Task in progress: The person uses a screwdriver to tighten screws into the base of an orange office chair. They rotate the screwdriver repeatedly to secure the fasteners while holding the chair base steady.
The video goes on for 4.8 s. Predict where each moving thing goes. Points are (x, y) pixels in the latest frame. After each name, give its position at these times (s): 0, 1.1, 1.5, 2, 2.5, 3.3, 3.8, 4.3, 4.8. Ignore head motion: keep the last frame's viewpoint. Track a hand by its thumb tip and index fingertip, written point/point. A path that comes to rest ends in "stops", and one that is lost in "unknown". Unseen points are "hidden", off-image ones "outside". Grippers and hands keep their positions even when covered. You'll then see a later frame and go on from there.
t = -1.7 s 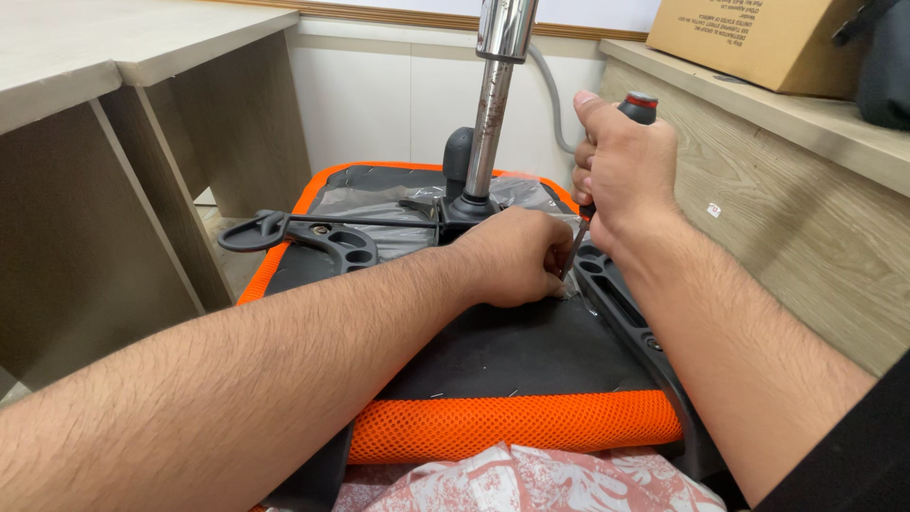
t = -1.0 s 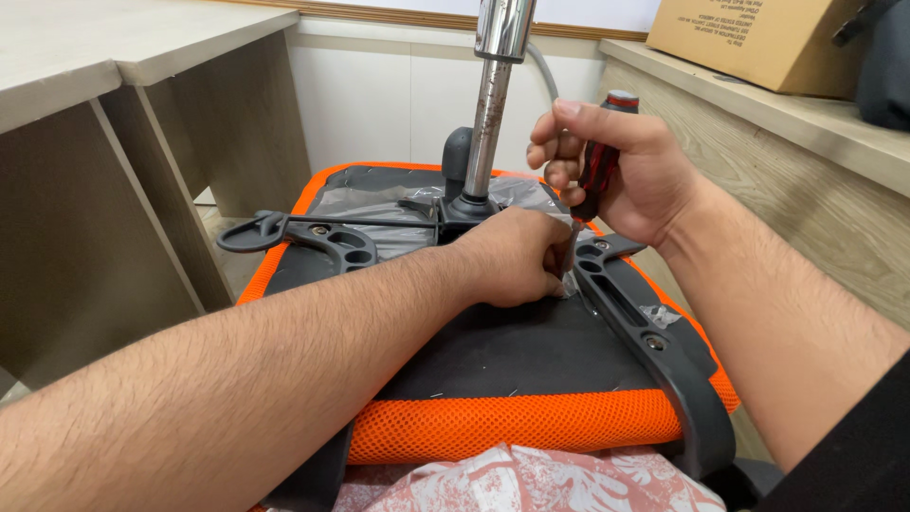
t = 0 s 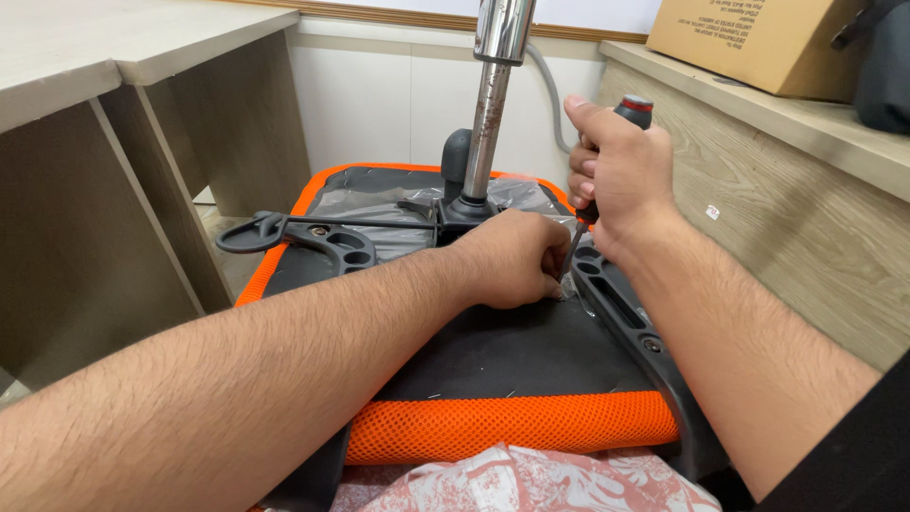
red and black screwdriver: (599, 189) (593, 185) (594, 184) (606, 183) (603, 180) (599, 171) (608, 178) (609, 183) (575, 185)
right hand: (575, 99)/(605, 143) (566, 94)/(589, 135) (567, 97)/(591, 133) (590, 84)/(609, 123) (583, 81)/(602, 122) (566, 100)/(590, 136) (580, 104)/(609, 142) (581, 112)/(606, 145) (534, 116)/(554, 149)

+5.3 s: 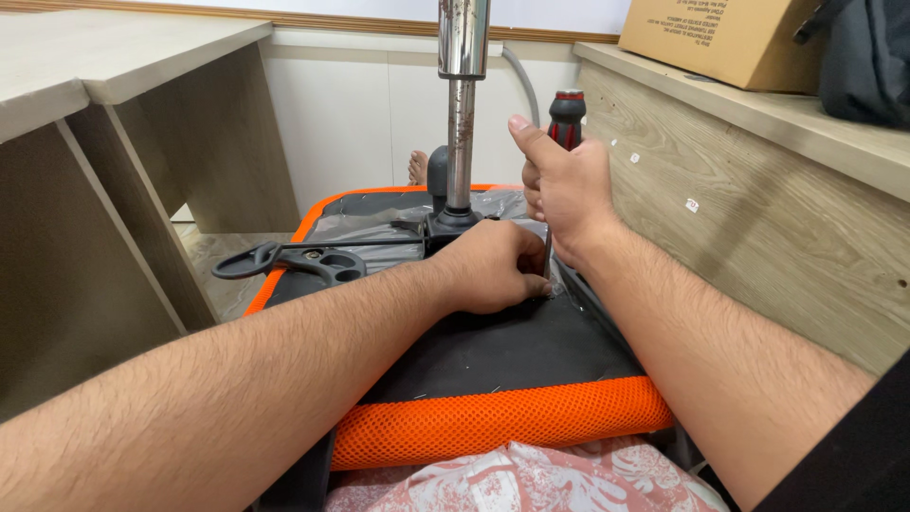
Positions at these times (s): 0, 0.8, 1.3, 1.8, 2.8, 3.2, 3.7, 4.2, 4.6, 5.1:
red and black screwdriver: (557, 185) (571, 176) (573, 179) (558, 188) (572, 194) (564, 199) stops
left hand: (545, 296)/(531, 284) (551, 289)/(539, 274) (554, 296)/(543, 281) (555, 305)/(539, 292) (556, 304)/(542, 286) (567, 273)/(557, 264) (568, 266)/(557, 266) (564, 273)/(547, 268) (561, 266)/(549, 268) (562, 266)/(548, 267)
right hand: (517, 124)/(545, 156) (546, 109)/(568, 152) (541, 119)/(566, 159) (590, 103)/(534, 167) (541, 121)/(564, 150) (529, 122)/(558, 157) (534, 119)/(566, 160) stops

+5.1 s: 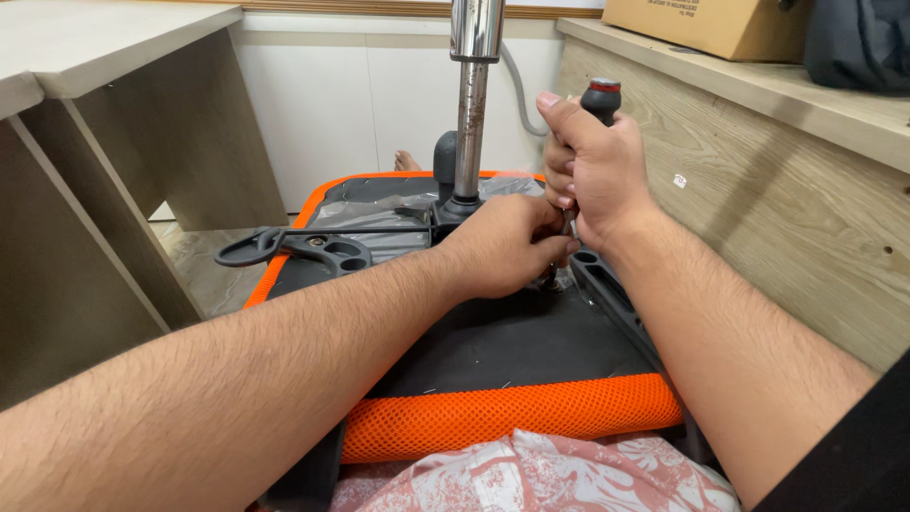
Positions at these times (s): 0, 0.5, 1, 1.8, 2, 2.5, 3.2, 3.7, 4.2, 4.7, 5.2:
red and black screwdriver: (577, 185) (569, 181) (571, 183) (577, 171) (585, 129) (572, 190) (511, 176) (506, 161) (504, 164) stops
left hand: (574, 248)/(557, 250) (567, 259)/(556, 254) (564, 268)/(557, 254) (575, 216)/(558, 224) (560, 166)/(550, 165) (481, 186)/(479, 188) (511, 231)/(499, 220) (506, 197)/(496, 184) (500, 207)/(487, 192) stops
right hand: (547, 98)/(576, 140) (529, 100)/(552, 132) (541, 88)/(574, 119) (554, 61)/(587, 104) (598, 5)/(602, 53) (599, 111)/(588, 161) (490, 143)/(511, 121) (477, 163)/(506, 119) (474, 177)/(502, 139) (472, 181)/(498, 162) (473, 184)/(503, 160)

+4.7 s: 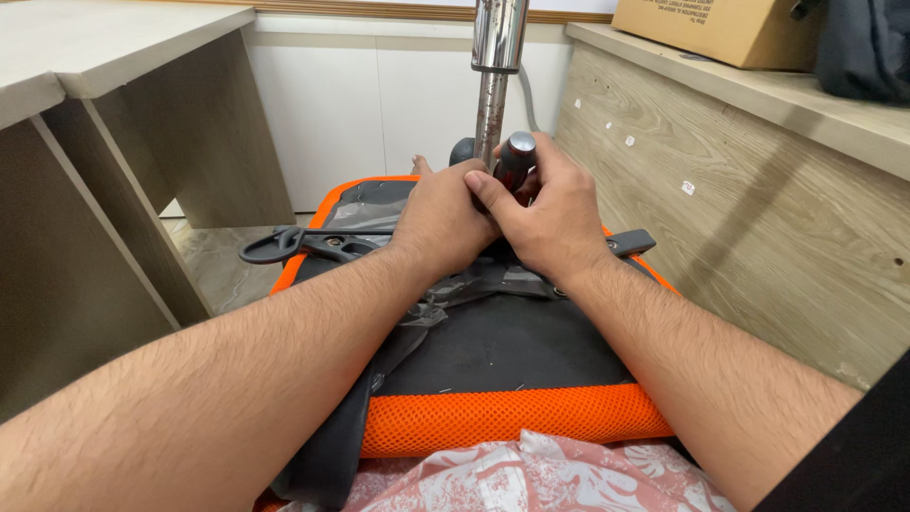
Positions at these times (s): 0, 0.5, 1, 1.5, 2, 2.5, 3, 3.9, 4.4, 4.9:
red and black screwdriver: (509, 171) (505, 166) (517, 172) (517, 169) (513, 161) (511, 164) (491, 162) (512, 167) (510, 168) (497, 159)
left hand: (508, 205)/(491, 199) (503, 202)/(491, 198) (508, 209)/(509, 190) (510, 197)/(512, 189) (501, 198)/(494, 192) (499, 194)/(491, 176) (495, 193)/(476, 169) (505, 220)/(478, 173) (507, 221)/(486, 202) (499, 204)/(477, 199)
right hand: (479, 180)/(504, 161) (479, 183)/(508, 160) (484, 185)/(506, 148) (486, 185)/(507, 137) (495, 175)/(508, 124) (484, 172)/(514, 125) (474, 185)/(501, 138) (474, 178)/(509, 150) (476, 181)/(513, 156) (485, 174)/(505, 128)

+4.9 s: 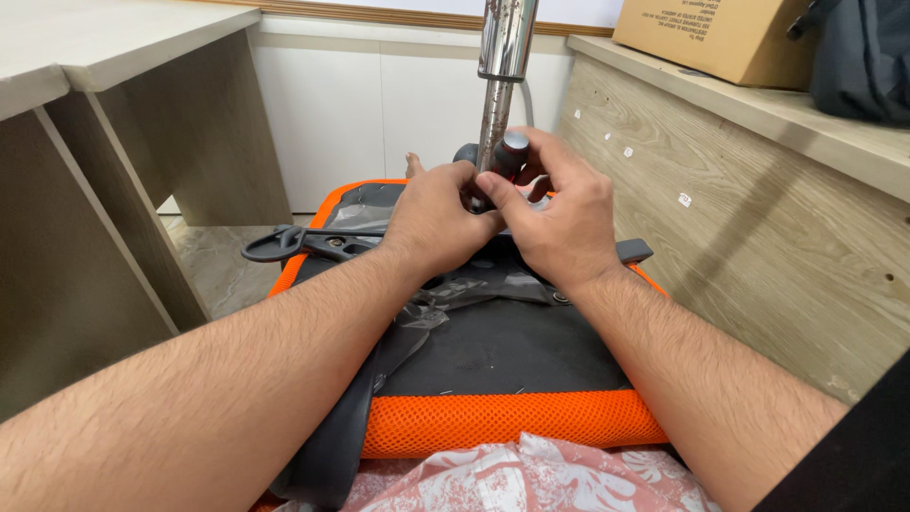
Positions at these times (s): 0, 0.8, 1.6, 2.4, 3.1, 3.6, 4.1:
red and black screwdriver: (502, 166) (522, 177) (594, 183) (570, 165) (552, 161) (552, 157) (567, 168)
left hand: (503, 210)/(480, 205) (504, 222)/(499, 212) (446, 207)/(443, 181) (478, 205)/(489, 195) (546, 194)/(546, 175) (550, 191)/(546, 173) (553, 202)/(557, 179)
right hand: (490, 181)/(510, 136) (480, 182)/(528, 114) (623, 139)/(656, 151) (559, 128)/(616, 86) (530, 150)/(566, 115) (543, 144)/(566, 113) (549, 139)/(576, 125)

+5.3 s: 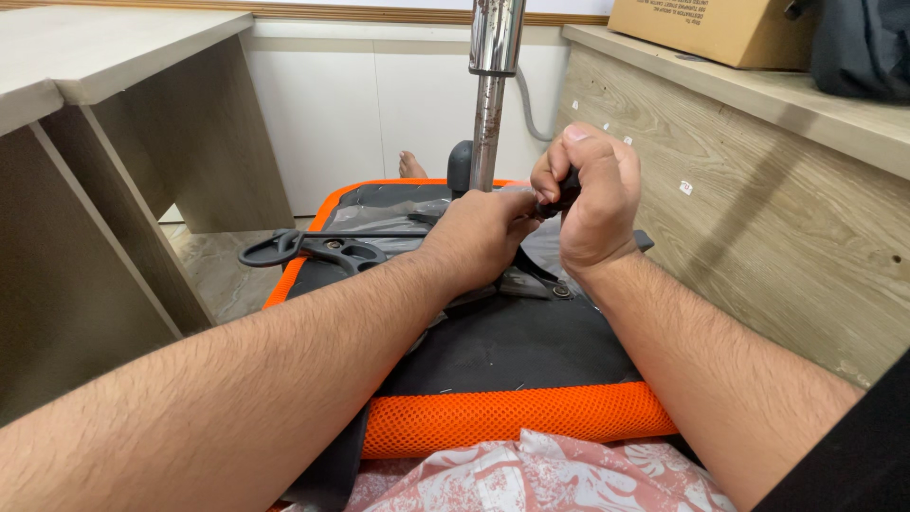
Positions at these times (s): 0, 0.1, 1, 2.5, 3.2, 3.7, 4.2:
red and black screwdriver: (557, 196) (557, 197) (560, 191) (543, 202) (557, 197) (551, 181) (507, 203)
left hand: (537, 222)/(534, 215) (538, 222)/(533, 214) (538, 218)/(533, 204) (529, 232)/(524, 218) (520, 239)/(506, 233) (421, 182)/(434, 178) (452, 196)/(461, 211)
right hand: (579, 134)/(562, 175) (580, 138)/(562, 177) (588, 120)/(561, 164) (521, 156)/(532, 181) (563, 120)/(553, 176) (577, 103)/(529, 172) (472, 180)/(471, 204)

